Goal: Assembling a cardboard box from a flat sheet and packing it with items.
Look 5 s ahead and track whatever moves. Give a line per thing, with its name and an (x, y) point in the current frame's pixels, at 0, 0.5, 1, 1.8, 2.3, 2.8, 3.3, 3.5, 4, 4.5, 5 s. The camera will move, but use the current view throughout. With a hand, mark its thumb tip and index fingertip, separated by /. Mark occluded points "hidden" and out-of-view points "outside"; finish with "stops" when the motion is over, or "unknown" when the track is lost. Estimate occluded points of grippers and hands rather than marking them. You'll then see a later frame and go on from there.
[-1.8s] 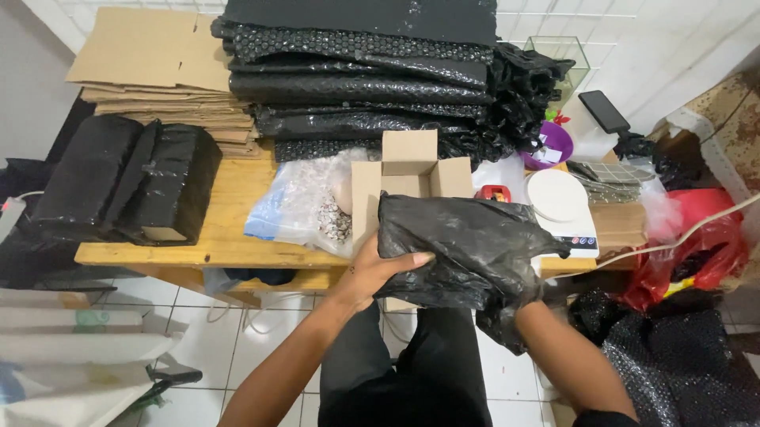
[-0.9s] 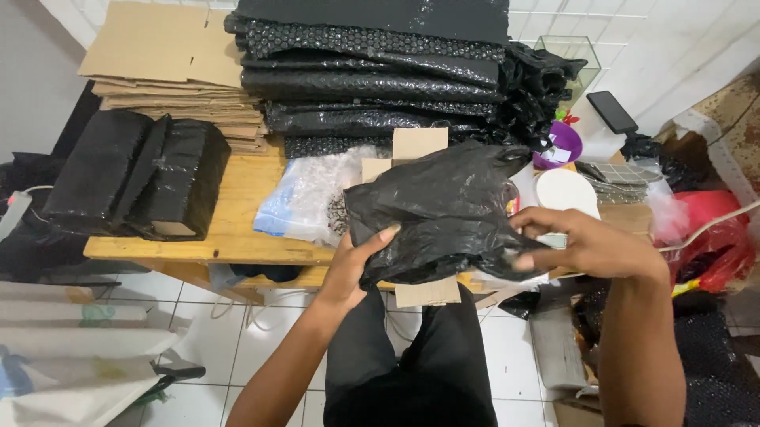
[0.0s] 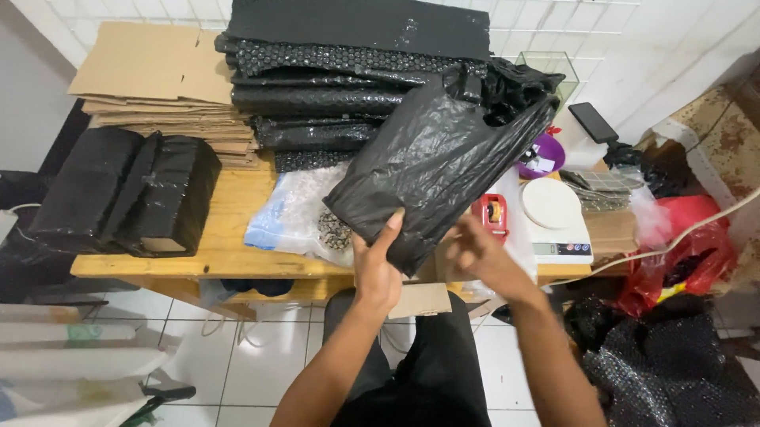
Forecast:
black plastic bag bundle: (427, 172) (426, 164) (427, 171) (422, 224) (415, 219) (415, 218) (414, 232) (413, 230) (406, 233) stops
left hand: (400, 217)/(382, 202) (382, 205)/(381, 189) (340, 196)/(339, 182) (393, 274)/(403, 202) (413, 269)/(421, 229) (408, 260)/(418, 228) (399, 250)/(406, 222) (400, 244)/(394, 211) (408, 233)/(387, 212) (401, 240)/(380, 208) (404, 229)/(387, 198)
right hand: (461, 262)/(448, 222) (433, 220)/(438, 194) (457, 223)/(458, 193) (465, 218)/(458, 198) (454, 206)/(451, 192) (452, 198)/(448, 196) (486, 200)/(489, 209) (492, 228)/(446, 192) (434, 251)/(438, 199) (437, 221)/(430, 214) (420, 248)/(418, 229)

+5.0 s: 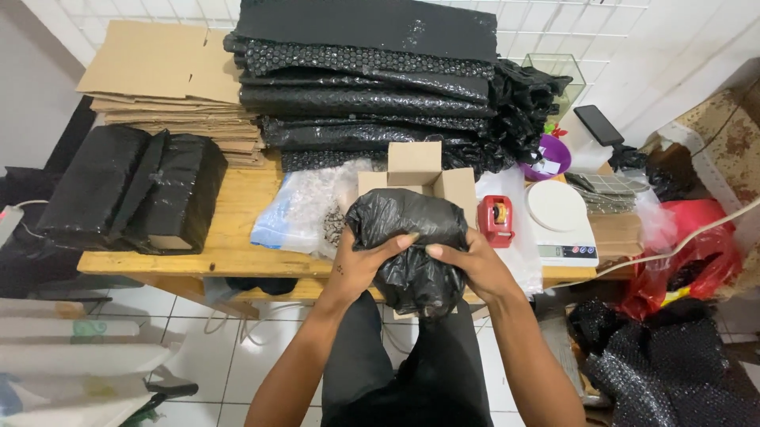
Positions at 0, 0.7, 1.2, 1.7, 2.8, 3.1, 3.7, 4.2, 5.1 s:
black plastic bag bundle: (410, 237) (425, 242) (422, 241) (413, 211) (404, 237) (400, 239) (404, 236) stops
small cardboard box: (417, 217) (417, 217) (417, 217) (417, 217) (413, 227) (403, 222) (413, 213) (426, 215) (438, 225)
left hand: (411, 230)/(393, 198) (397, 236)/(395, 213) (393, 231)/(392, 203) (389, 230)/(365, 201) (384, 248)/(358, 206) (382, 247)/(357, 205) (386, 244)/(366, 213) (382, 243)/(364, 214) (379, 243)/(364, 211)
right hand: (426, 249)/(425, 229) (443, 234)/(449, 217) (439, 222)/(438, 198) (469, 205)/(445, 200) (408, 232)/(407, 198) (415, 238)/(411, 200) (409, 237)/(413, 206) (407, 228)/(407, 202) (411, 237)/(413, 211)

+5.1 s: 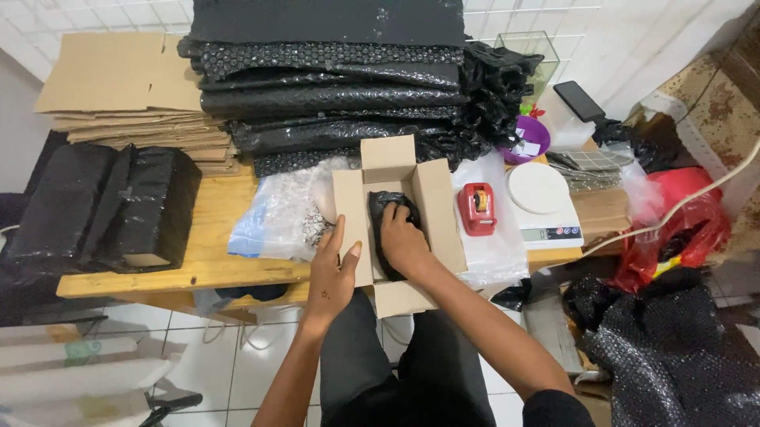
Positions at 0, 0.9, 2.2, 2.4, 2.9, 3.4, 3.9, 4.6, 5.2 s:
small clear packet: hidden hidden (529, 129) (536, 111) (427, 166) (385, 212) hidden hidden hidden
left hand: (356, 244)/(339, 212) (378, 243)/(352, 217) (385, 251)/(367, 225) (384, 252)/(369, 225) (378, 259)/(366, 231) (378, 261)/(364, 230) (377, 260)/(364, 230) (378, 259)/(365, 229) (371, 256)/(361, 226)
right hand: (393, 232)/(394, 205) (469, 176)/(458, 166) (541, 127)/(535, 123) (542, 108)/(540, 108) (437, 171)/(420, 146) (388, 216)/(388, 212) (388, 225)/(379, 224) (398, 236)/(386, 230) (399, 191)/(390, 178)

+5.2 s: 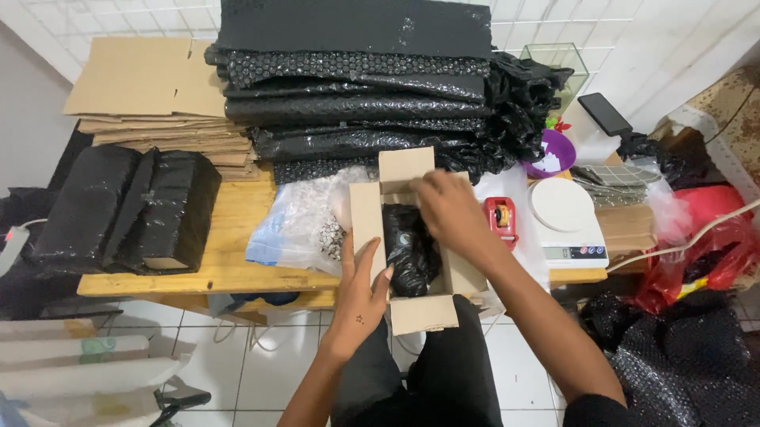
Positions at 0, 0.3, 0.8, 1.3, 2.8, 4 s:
left hand: (389, 270)/(379, 238) (385, 269)/(382, 237) (399, 270)/(378, 225) (420, 228)/(415, 210) (411, 177)/(418, 179) (409, 221)/(417, 194)
right hand: (419, 203)/(410, 189) (423, 175)/(432, 138) (427, 211)/(425, 194) (454, 199)/(454, 166) (428, 241)/(419, 212) (425, 264)/(424, 233)

